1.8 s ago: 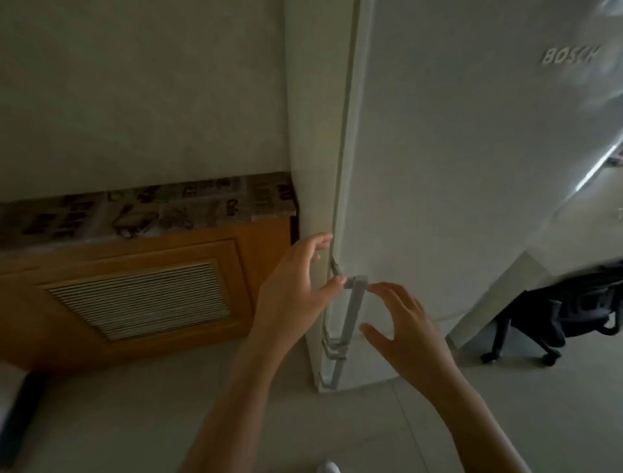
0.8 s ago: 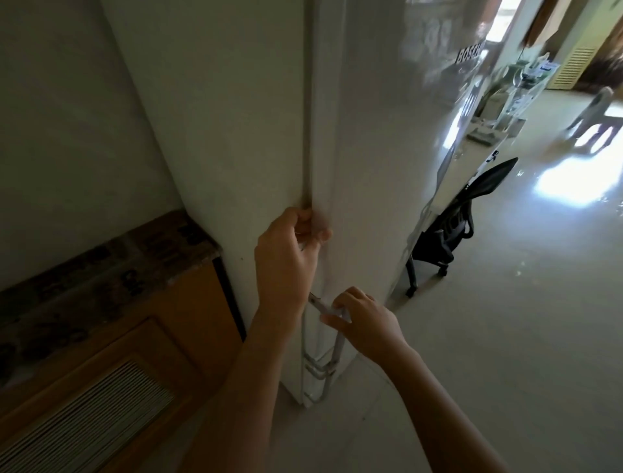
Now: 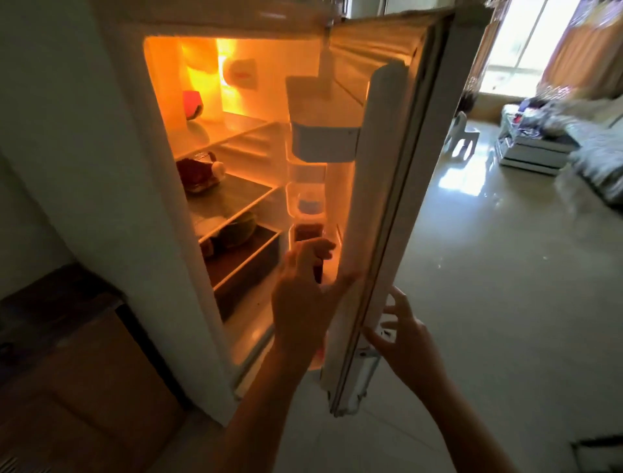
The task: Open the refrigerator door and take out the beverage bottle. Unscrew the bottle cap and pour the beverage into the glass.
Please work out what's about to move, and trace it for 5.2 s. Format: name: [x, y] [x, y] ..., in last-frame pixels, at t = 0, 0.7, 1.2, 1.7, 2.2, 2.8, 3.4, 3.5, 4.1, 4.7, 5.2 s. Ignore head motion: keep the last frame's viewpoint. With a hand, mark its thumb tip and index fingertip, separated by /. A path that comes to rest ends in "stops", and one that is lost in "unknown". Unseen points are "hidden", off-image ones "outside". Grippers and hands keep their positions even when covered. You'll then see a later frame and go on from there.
white refrigerator upper door: [360, 205] [391, 196] [387, 196] [300, 288] [300, 288] [300, 288] [300, 288] [300, 288] [300, 288] hidden hidden
clear bottle of dark red beverage: [310, 244] [387, 247] [403, 240] [485, 317] outside outside [540, 180] [527, 171] [441, 144] [396, 134] [373, 130]
white bottle cap: hidden [390, 205] [408, 187] [507, 247] outside outside [539, 158] [526, 150] [440, 129] [393, 122] [372, 112]
left hand: [362, 270]/[332, 247] [408, 261]/[382, 202] [432, 258]/[389, 190] [503, 354]/[482, 261] outside outside/[606, 220] [557, 187]/[527, 161] [543, 178]/[515, 154] [455, 148]/[434, 134] [406, 135]/[390, 125] [383, 128]/[366, 120]
right hand: [359, 329]/[383, 280] [443, 306]/[479, 264] [451, 295]/[475, 264] [518, 385]/[528, 351] outside outside [567, 198]/[558, 184] [555, 186]/[544, 175] [469, 143]/[459, 137] [409, 113]/[400, 110] [370, 111]/[369, 111]

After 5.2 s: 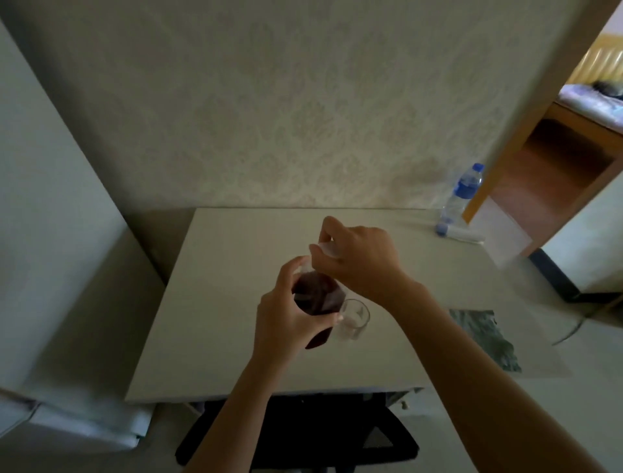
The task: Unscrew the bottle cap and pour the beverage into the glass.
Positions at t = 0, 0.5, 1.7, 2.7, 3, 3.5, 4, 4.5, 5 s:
clear bottle of dark red beverage: [316, 297] [321, 278] [330, 275] [318, 292] [317, 300] [314, 298] [312, 307] [314, 272] [328, 222]
white bottle cap: [327, 251] [332, 236] [345, 233] [381, 282] [379, 307] stops
small clear drinking glass: [352, 319] [352, 319] [352, 319] [352, 319] [352, 319] [352, 319] [349, 316] [368, 264] [386, 199]
left hand: [347, 320]/[309, 258] [348, 298]/[312, 243] [353, 295]/[324, 242] [335, 312]/[312, 267] [333, 320]/[313, 275] [330, 318]/[309, 275] [329, 327]/[307, 282] [334, 293]/[305, 244] [352, 246]/[321, 189]
right hand: [309, 243]/[327, 242] [320, 242]/[310, 237] [341, 243]/[314, 217] [373, 287]/[378, 271] [373, 310]/[379, 295] [367, 322]/[366, 288] [342, 334]/[351, 297] [356, 282]/[368, 240] [374, 220]/[386, 168]

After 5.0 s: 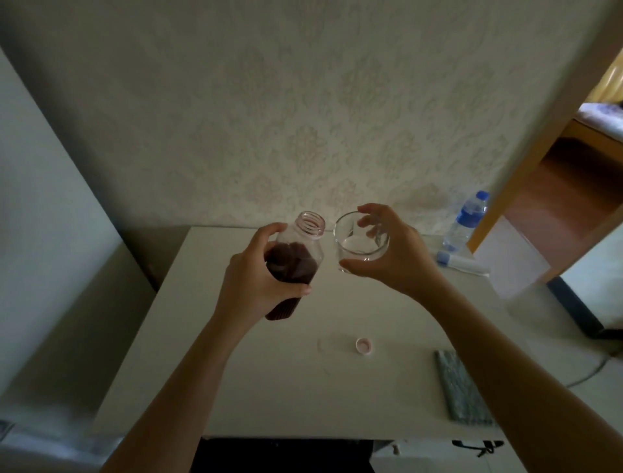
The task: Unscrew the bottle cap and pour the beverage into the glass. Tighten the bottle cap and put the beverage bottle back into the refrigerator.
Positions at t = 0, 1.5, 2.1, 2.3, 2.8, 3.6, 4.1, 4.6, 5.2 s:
clear bottle of dark red beverage: [292, 265] [282, 216] [287, 225] [291, 237] [283, 274] [289, 339] [292, 349] stops
small clear drinking glass: [360, 240] [359, 242] [360, 246] [361, 246] [337, 273] [331, 337] [327, 354] stops
left hand: [316, 293]/[287, 229] [271, 230]/[310, 177] [278, 238]/[308, 184] [293, 257]/[299, 191] [303, 291]/[269, 245] [305, 358]/[281, 316] [308, 370]/[286, 325] stops
right hand: [340, 267]/[359, 208] [338, 264]/[352, 209] [338, 267]/[352, 213] [340, 267]/[353, 214] [319, 295]/[335, 248] [317, 355]/[332, 317] [317, 373]/[330, 335] [340, 336]/[347, 318] [360, 341]/[357, 328]

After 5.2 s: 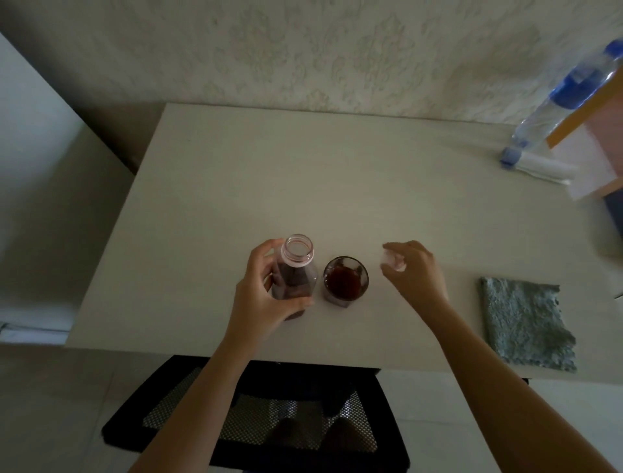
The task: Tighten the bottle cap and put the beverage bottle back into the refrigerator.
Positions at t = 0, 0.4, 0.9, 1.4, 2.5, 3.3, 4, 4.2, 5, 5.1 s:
clear bottle of dark red beverage: [295, 277] [298, 224] [309, 128] [350, 178] [363, 117] [322, 102] hidden hidden hidden hidden
white bottle cap: [392, 258] [377, 105] hidden hidden hidden hidden hidden hidden hidden hidden
left hand: [316, 307]/[285, 244] [335, 264]/[282, 167] [399, 196]/outside [390, 247]/outside [451, 161]/outside [430, 151]/outside unknown
right hand: [387, 263]/[384, 246] [360, 139]/[371, 90] outside outside unknown

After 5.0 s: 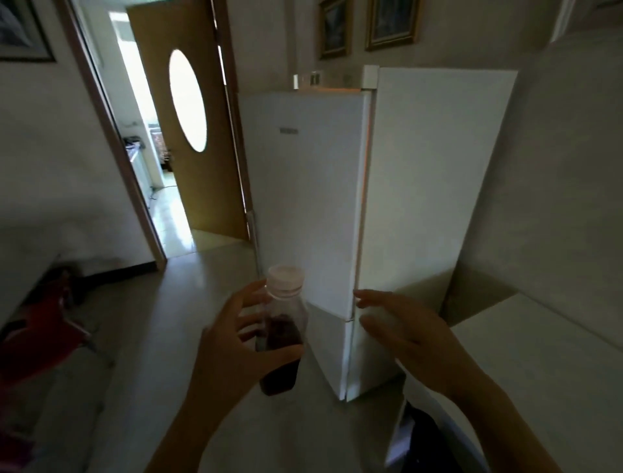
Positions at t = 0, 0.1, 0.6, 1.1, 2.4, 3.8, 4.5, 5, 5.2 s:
white refrigerator upper door: [302, 195] [302, 195] [302, 195] [302, 195] [302, 195] [249, 194] [248, 183] [271, 168] [278, 167]
clear bottle of dark red beverage: [281, 335] [229, 318] [116, 265] [132, 211] [248, 166] [249, 179] [245, 149] hidden hidden
white bottle cap: [284, 279] [226, 265] [109, 223] [128, 181] [253, 155] [253, 168] [248, 141] hidden hidden
left hand: [302, 362]/[272, 286] [241, 345]/[217, 274] [121, 273]/[95, 233] [133, 210]/[120, 188] [242, 169]/[252, 153] [237, 180]/[258, 170] [235, 145]/[257, 139] [239, 122]/[252, 110] [249, 122]/[263, 105]
right hand: [359, 317]/[352, 291] [292, 304]/[288, 276] [137, 243]/[141, 230] [138, 192]/[141, 187] [250, 159]/[263, 157] [222, 159]/[211, 145] [226, 154]/[220, 144] [251, 148]/[242, 134] [267, 160]/[261, 146]

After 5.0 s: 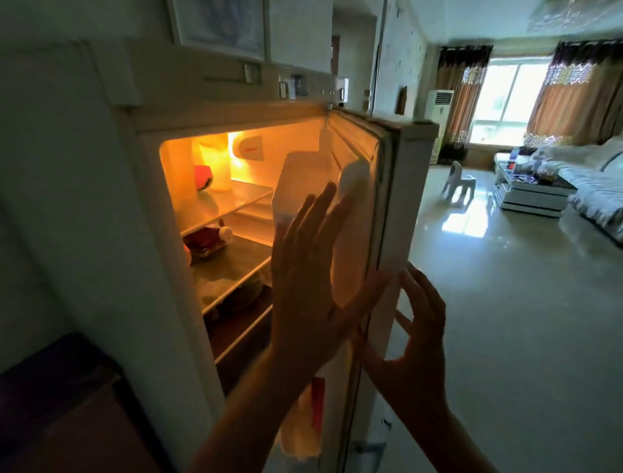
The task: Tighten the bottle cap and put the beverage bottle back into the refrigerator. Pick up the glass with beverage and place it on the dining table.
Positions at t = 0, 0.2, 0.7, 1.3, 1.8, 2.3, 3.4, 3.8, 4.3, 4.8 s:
white refrigerator upper door: [360, 273] [320, 294] [269, 273] [257, 261] [257, 261] [257, 261] hidden hidden hidden hidden
left hand: [389, 261]/[344, 197] [346, 251]/[286, 176] [230, 229]/[167, 170] [203, 222]/[163, 173] [378, 258]/[365, 227] [463, 265]/[449, 244] [447, 207]/[440, 206] [413, 201]/[406, 200] [379, 202]/[373, 202] [369, 212]/[362, 213]
right hand: [351, 325]/[401, 265] [280, 356]/[333, 286] [201, 351]/[244, 283] [205, 354]/[223, 287] [403, 311]/[410, 273] [510, 289]/[511, 264] [476, 199]/[468, 196] [435, 191]/[428, 188] [393, 192]/[385, 190] [367, 212]/[355, 208]

